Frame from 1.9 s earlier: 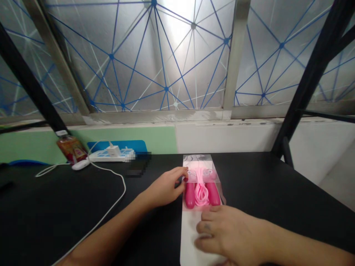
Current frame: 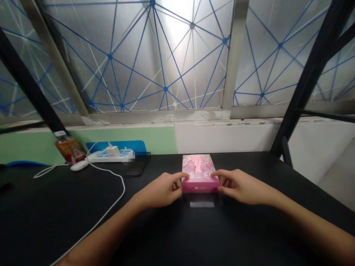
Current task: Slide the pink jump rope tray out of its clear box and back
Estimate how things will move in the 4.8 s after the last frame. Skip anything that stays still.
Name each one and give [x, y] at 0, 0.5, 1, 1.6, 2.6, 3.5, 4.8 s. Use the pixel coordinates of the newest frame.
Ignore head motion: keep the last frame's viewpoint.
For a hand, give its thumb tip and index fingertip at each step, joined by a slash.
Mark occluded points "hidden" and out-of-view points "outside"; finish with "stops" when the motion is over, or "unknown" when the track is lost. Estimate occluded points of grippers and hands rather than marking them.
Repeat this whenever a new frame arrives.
clear plastic box: [199, 174] [200, 172] [200, 172] [200, 174] [197, 173] [201, 171] [199, 159]
white and pink cardboard tray: [199, 177] [200, 175] [200, 175] [199, 177] [197, 176] [201, 188] [208, 223]
pink jump rope: [199, 168] [199, 166] [200, 166] [199, 168] [197, 167] [201, 177] [208, 204]
left hand: [184, 188]/[191, 180] [186, 185]/[191, 179] [186, 185]/[190, 179] [191, 190]/[192, 182] [179, 187]/[187, 180] [191, 186]/[194, 182] [187, 171]/[187, 161]
right hand: [220, 188]/[211, 180] [218, 187]/[212, 186] [215, 204]/[211, 193] [216, 185]/[210, 179] [219, 187]/[210, 182] [213, 224]/[202, 213] [220, 192]/[218, 193]

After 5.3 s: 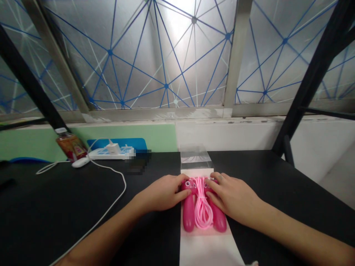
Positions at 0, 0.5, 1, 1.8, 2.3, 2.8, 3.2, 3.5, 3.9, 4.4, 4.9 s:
clear plastic box: [196, 158] [196, 158] [196, 158] [196, 158] [196, 158] [196, 155] [194, 160] [195, 160] [197, 163] [199, 165] [201, 166]
white and pink cardboard tray: [206, 225] [206, 225] [206, 225] [206, 225] [206, 221] [208, 218] [205, 221] [208, 221] [204, 205] [202, 214] [202, 204]
pink jump rope: [203, 203] [203, 204] [202, 205] [202, 203] [202, 198] [202, 198] [201, 203] [201, 200] [200, 186] [201, 184] [201, 179]
left hand: [192, 192]/[191, 185] [188, 194]/[189, 185] [186, 195]/[188, 185] [187, 192]/[189, 184] [191, 189]/[194, 179] [183, 170]/[187, 159] [182, 175]/[185, 169] [183, 174]/[185, 169] [183, 178]/[189, 174] [182, 180]/[190, 178] [184, 180]/[192, 177]
right hand: [209, 192]/[206, 186] [212, 193]/[206, 184] [212, 191]/[206, 183] [210, 191]/[207, 180] [199, 231]/[187, 207] [205, 231]/[193, 212] [207, 243]/[193, 223] [205, 232]/[194, 215] [203, 207]/[192, 196] [205, 252]/[197, 234] [212, 264]/[197, 231]

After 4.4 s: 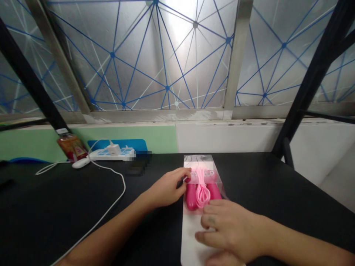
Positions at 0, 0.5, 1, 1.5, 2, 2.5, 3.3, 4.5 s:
clear plastic box: [201, 170] [202, 171] [202, 174] [201, 177] stops
white and pink cardboard tray: [203, 217] [203, 208] [202, 190] [201, 180] stops
pink jump rope: [202, 189] [203, 183] [201, 178] [200, 173] [200, 173] stops
left hand: [184, 184]/[192, 183] [186, 185]/[194, 182] [188, 187]/[191, 186] [190, 198]/[194, 185] [186, 193]/[190, 187] [187, 189]/[190, 185] stops
right hand: [207, 254]/[198, 237] [213, 265]/[199, 234] [218, 227]/[202, 213] [215, 191]/[211, 175] [220, 195]/[212, 185] [218, 192]/[211, 188] [215, 195]/[212, 194] [213, 189]/[208, 183]

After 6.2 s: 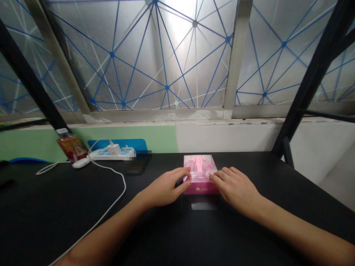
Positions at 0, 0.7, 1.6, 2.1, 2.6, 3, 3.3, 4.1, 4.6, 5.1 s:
clear plastic box: [200, 174] [200, 172] [200, 163] [202, 159] [201, 159] stops
white and pink cardboard tray: [200, 177] [200, 185] [204, 204] [206, 214] [208, 227] [208, 227] [208, 227] [208, 227] [208, 227] [207, 221]
pink jump rope: [200, 168] [201, 175] [204, 179] [207, 192] [212, 212] [217, 214] [219, 213] [202, 205] [200, 202] [205, 198]
left hand: [189, 184]/[194, 178] [190, 183]/[194, 178] [192, 169]/[193, 165] [194, 165]/[195, 160] [194, 165]/[191, 152] [197, 199]/[196, 191] [201, 200]/[201, 191] [188, 194]/[192, 185] [188, 192]/[191, 184] [196, 191]/[196, 180]
right hand: [218, 183]/[212, 180] [212, 206]/[204, 196] [221, 246]/[217, 245] unknown

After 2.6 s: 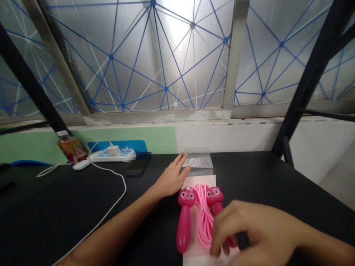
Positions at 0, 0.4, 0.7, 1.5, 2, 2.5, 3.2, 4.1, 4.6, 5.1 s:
clear plastic box: [198, 161] [196, 163] [196, 163] [196, 163] [196, 163] [196, 163] [194, 164] [195, 166] [197, 168] [197, 170]
white and pink cardboard tray: [205, 231] [205, 231] [205, 231] [205, 231] [205, 231] [204, 222] [204, 223] [202, 205] [201, 210] [199, 192]
pink jump rope: [202, 215] [208, 217] [211, 215] [195, 208] [194, 205] [198, 201] [197, 204] [196, 191] [196, 182] [194, 174]
left hand: [189, 168]/[187, 155] [191, 202]/[190, 194] [195, 203]/[196, 193] [183, 197]/[187, 188] [183, 195]/[186, 186] [190, 194]/[191, 183] [183, 178]/[185, 173] [179, 180]/[188, 175] [180, 181]/[189, 176] [180, 182]/[189, 178]
right hand: outside [217, 205]/[212, 194] [216, 203]/[212, 195] [205, 197]/[201, 190] [202, 195]/[200, 186] [197, 232]/[184, 210] [200, 247]/[191, 220] [194, 213]/[187, 195] outside/[193, 236] [200, 229]/[191, 213]

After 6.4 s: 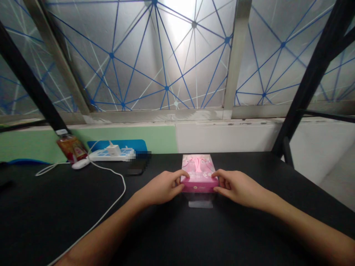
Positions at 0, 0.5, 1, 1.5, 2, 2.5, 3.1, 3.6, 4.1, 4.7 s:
white and pink cardboard tray: [199, 177] [200, 176] [201, 177] [203, 178] [203, 179] [203, 179] [202, 179] [203, 179] [203, 179] [206, 187]
pink jump rope: [198, 168] [199, 167] [200, 168] [202, 169] [203, 169] [202, 169] [201, 170] [202, 170] [201, 170] [205, 176]
left hand: [184, 187]/[190, 180] [186, 185]/[192, 180] [186, 187]/[191, 181] [192, 189]/[194, 183] [192, 188]/[195, 183] [193, 187]/[198, 180] [185, 188]/[193, 182] [188, 189]/[195, 181] [191, 185]/[195, 181] [195, 188]/[197, 181]
right hand: [218, 189]/[214, 181] [216, 190]/[211, 191] [216, 210]/[211, 194] [220, 186]/[211, 181] [221, 188]/[216, 190] [221, 187]/[214, 179] [223, 190]/[209, 177] [219, 187]/[212, 179] [223, 184]/[212, 178] [224, 228]/[207, 208]

